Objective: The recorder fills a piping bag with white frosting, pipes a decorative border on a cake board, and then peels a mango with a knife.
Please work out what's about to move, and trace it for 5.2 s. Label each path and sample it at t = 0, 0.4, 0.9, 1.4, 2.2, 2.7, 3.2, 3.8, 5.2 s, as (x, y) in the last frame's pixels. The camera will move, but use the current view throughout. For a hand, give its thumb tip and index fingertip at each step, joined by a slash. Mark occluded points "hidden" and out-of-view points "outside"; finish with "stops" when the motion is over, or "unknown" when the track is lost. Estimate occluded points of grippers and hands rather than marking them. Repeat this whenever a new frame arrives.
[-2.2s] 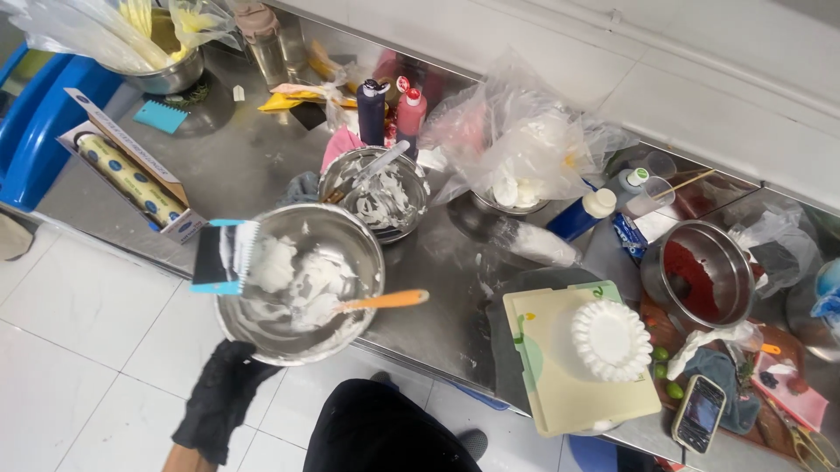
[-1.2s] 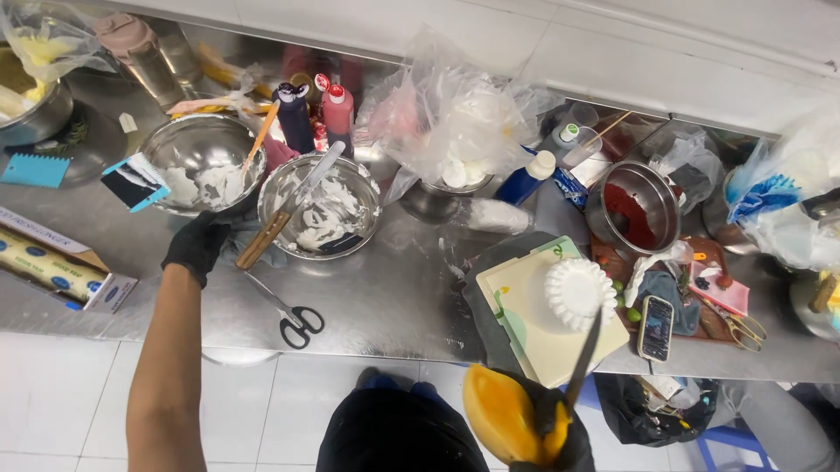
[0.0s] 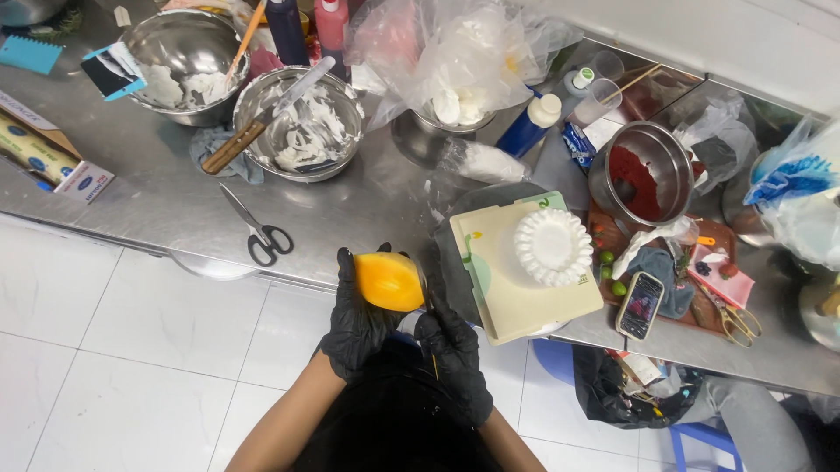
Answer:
yellow mango: (390, 281) (402, 299) (377, 305) (355, 277) (333, 258) (336, 261) (369, 251) (372, 240) (377, 252)
yellow-handled knife: (428, 308) (459, 300) (413, 300) (393, 271) (377, 256) (394, 271) (409, 251) (376, 281) (360, 274)
left hand: (343, 255)/(387, 250) (317, 276)/(389, 267) (353, 268)/(388, 262) (335, 253)/(368, 245) (326, 226)/(364, 239) (339, 239)/(356, 244) (358, 225)/(367, 221) (365, 208)/(384, 215) (373, 233)/(391, 221)
right hand: (426, 325)/(427, 296) (455, 303)/(441, 276) (426, 323)/(423, 282) (401, 297)/(400, 270) (384, 280)/(376, 268) (403, 256)/(384, 267) (391, 260)/(387, 244) (394, 312)/(403, 281) (394, 297)/(396, 260)

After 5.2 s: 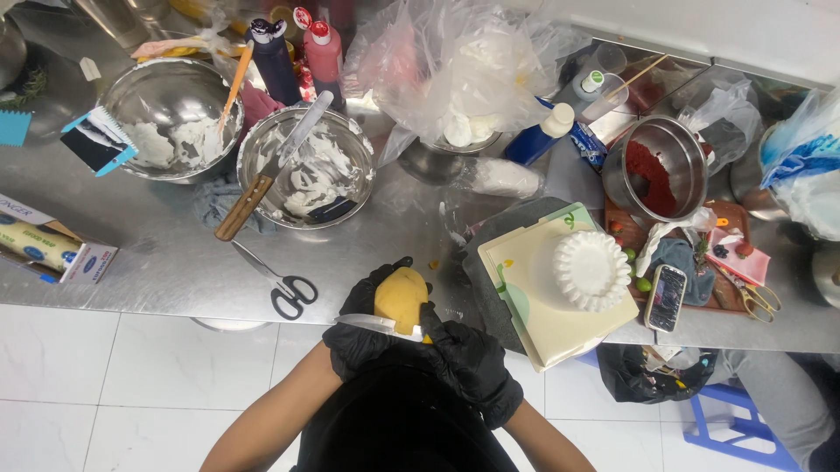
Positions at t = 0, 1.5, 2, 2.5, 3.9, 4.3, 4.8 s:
yellow mango: (400, 296) (382, 331) (379, 334) (384, 346) (367, 282) (391, 277) (394, 296)
yellow-handled knife: (391, 329) (400, 323) (403, 315) (403, 307) (417, 298) (395, 305) (385, 310)
left hand: (394, 278)/(408, 260) (373, 301)/(392, 291) (365, 302)/(388, 294) (377, 304)/(397, 289) (351, 254)/(373, 243) (376, 247)/(400, 236) (376, 260)/(401, 245)
right hand: (430, 345)/(428, 310) (428, 349)/(422, 317) (427, 339)/(421, 305) (431, 329)/(419, 303) (424, 320)/(424, 290) (421, 330)/(422, 300) (420, 341)/(422, 306)

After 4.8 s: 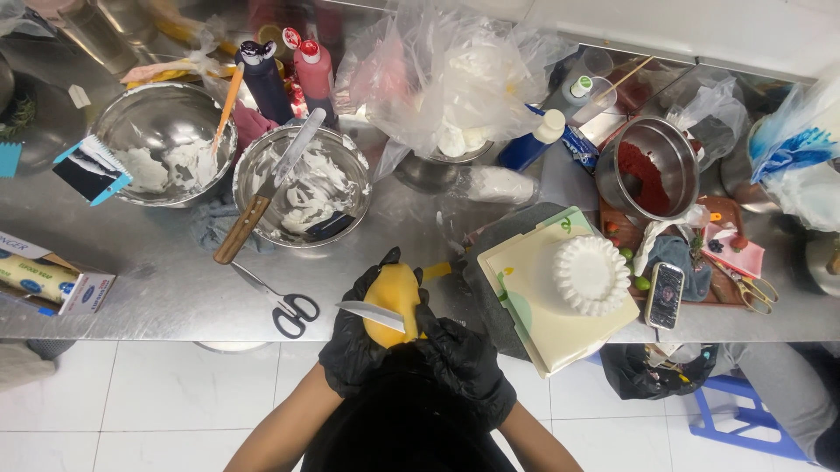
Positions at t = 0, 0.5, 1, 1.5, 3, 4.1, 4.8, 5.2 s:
yellow mango: (392, 303) (382, 318) (388, 332) (395, 350) (401, 303) (397, 322) (394, 351) (357, 321)
yellow-handled knife: (385, 317) (395, 324) (405, 303) (403, 286) (389, 322) (412, 320) (420, 301) (408, 295)
left hand: (373, 268)/(397, 252) (369, 277)/(394, 258) (378, 291)/(402, 269) (388, 306)/(408, 299) (384, 265)/(410, 246) (391, 284)/(418, 275) (394, 314)/(414, 304) (340, 287)/(373, 269)
right hand: (421, 346)/(421, 311) (433, 352)/(428, 318) (435, 337)/(430, 302) (429, 324)/(419, 291) (423, 348)/(430, 308) (443, 352)/(450, 304) (435, 324)/(424, 295) (420, 298)/(410, 309)

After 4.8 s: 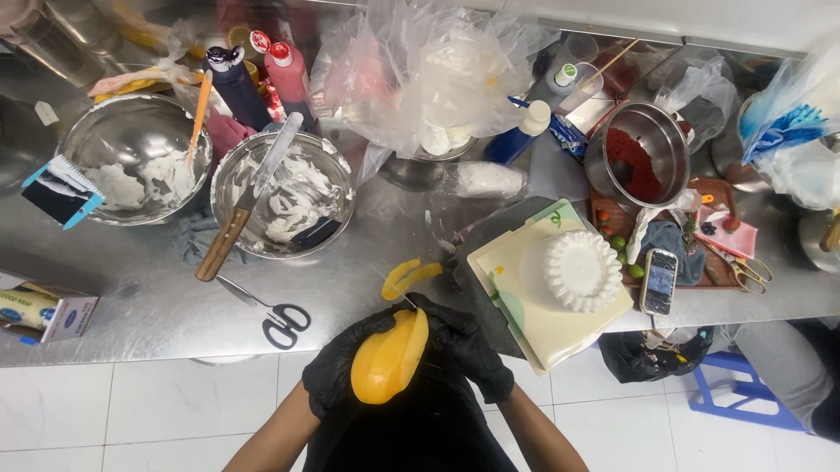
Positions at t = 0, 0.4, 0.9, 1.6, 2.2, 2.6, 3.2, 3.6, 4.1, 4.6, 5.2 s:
yellow mango: (387, 358) (348, 329) (364, 303) (389, 315) (401, 317) (395, 320) (402, 331) (392, 338) (397, 353) (387, 357) (351, 329)
yellow-handled knife: (412, 304) (402, 296) (372, 359) (383, 353) (378, 342) (387, 340) (386, 331) (393, 327) (399, 309) (393, 308) (412, 285)
left hand: (386, 320)/(406, 308) (329, 296)/(363, 275) (365, 292)/(369, 262) (385, 286)/(389, 263) (394, 292)/(399, 261) (401, 299)/(406, 262) (389, 290)/(417, 279) (391, 313)/(409, 302) (375, 303)/(398, 301) (363, 291)/(389, 289) (348, 296)/(376, 291)
right hand: (428, 328)/(416, 298) (414, 298)/(405, 310) (410, 370)/(397, 337) (429, 363)/(416, 329) (425, 362)/(417, 324) (427, 364)/(421, 324) (431, 355)/(424, 317) (437, 354)/(429, 314) (439, 337)/(436, 306) (432, 338)/(421, 308) (421, 289)/(411, 298)

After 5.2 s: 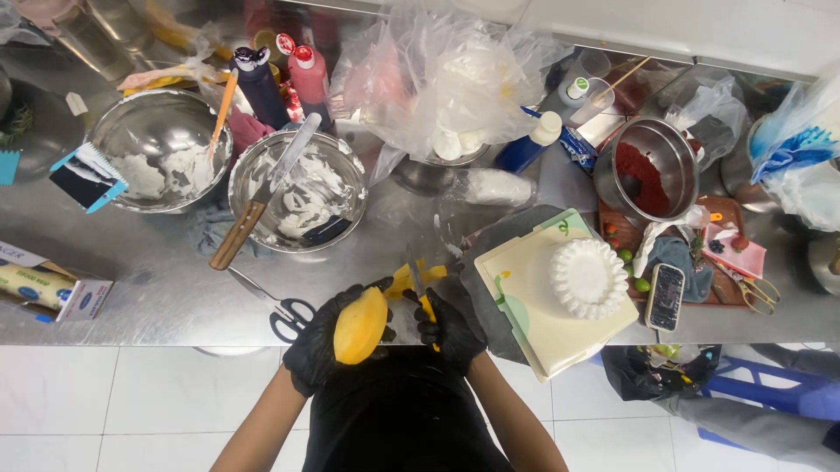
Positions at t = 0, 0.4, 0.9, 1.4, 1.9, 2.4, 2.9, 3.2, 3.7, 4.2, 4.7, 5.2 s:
yellow mango: (360, 326) (370, 299) (389, 298) (400, 302) (396, 313) (402, 333) (382, 337) (384, 335) (396, 351) (377, 350) (379, 357) (393, 356)
yellow-handled knife: (420, 288) (377, 348) (390, 335) (386, 325) (383, 337) (387, 338) (399, 330) (396, 333) (386, 328) (409, 325) (398, 324) (394, 311)
left hand: (358, 294)/(386, 291) (361, 265)/(376, 260) (382, 264)/(395, 272) (389, 271)/(397, 264) (394, 288)/(399, 269) (393, 314)/(404, 283) (386, 305)/(406, 285) (382, 288)/(413, 301) (394, 303)/(419, 296) (385, 316)/(407, 312) (397, 317)/(422, 305) (388, 328)/(420, 309)
right hand: (429, 293)/(418, 302) (407, 360)/(404, 322) (427, 351)/(418, 317) (422, 344)/(417, 312) (421, 356)/(416, 318) (428, 359)/(420, 319) (436, 351)/(426, 315) (430, 356)/(421, 313) (430, 350)/(422, 308) (436, 343)/(441, 292) (431, 346)/(415, 318) (420, 336)/(408, 313)

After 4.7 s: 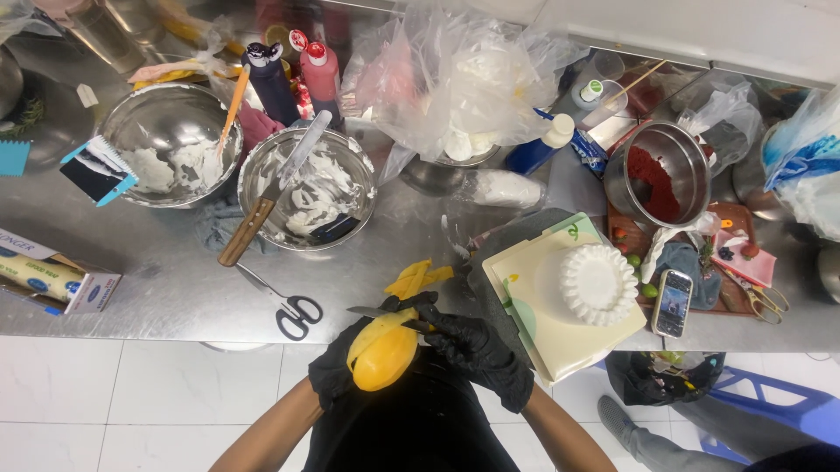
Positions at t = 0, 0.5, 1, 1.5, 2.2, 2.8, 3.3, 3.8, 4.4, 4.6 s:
yellow mango: (383, 353) (397, 352) (388, 345) (381, 337) (385, 283) (389, 296) (400, 333) (402, 347) (382, 316) (396, 316)
yellow-handled knife: (403, 320) (399, 308) (395, 293) (420, 284) (392, 326) (397, 315) (392, 315) (399, 294) (412, 301) (409, 304)
left hand: (402, 313)/(427, 302) (393, 324)/(425, 306) (389, 313)/(413, 302) (386, 304)/(407, 294) (373, 255)/(383, 243) (390, 269)/(400, 249) (406, 297)/(416, 271) (399, 297)/(421, 297) (372, 284)/(384, 276) (394, 292)/(390, 276)
right hand: (435, 344)/(420, 315) (424, 333)/(412, 310) (418, 322)/(408, 300) (432, 293)/(424, 306) (423, 348)/(425, 311) (428, 341)/(427, 303) (434, 344)/(425, 308) (436, 334)/(426, 298) (418, 308)/(394, 306) (417, 307)/(396, 301)

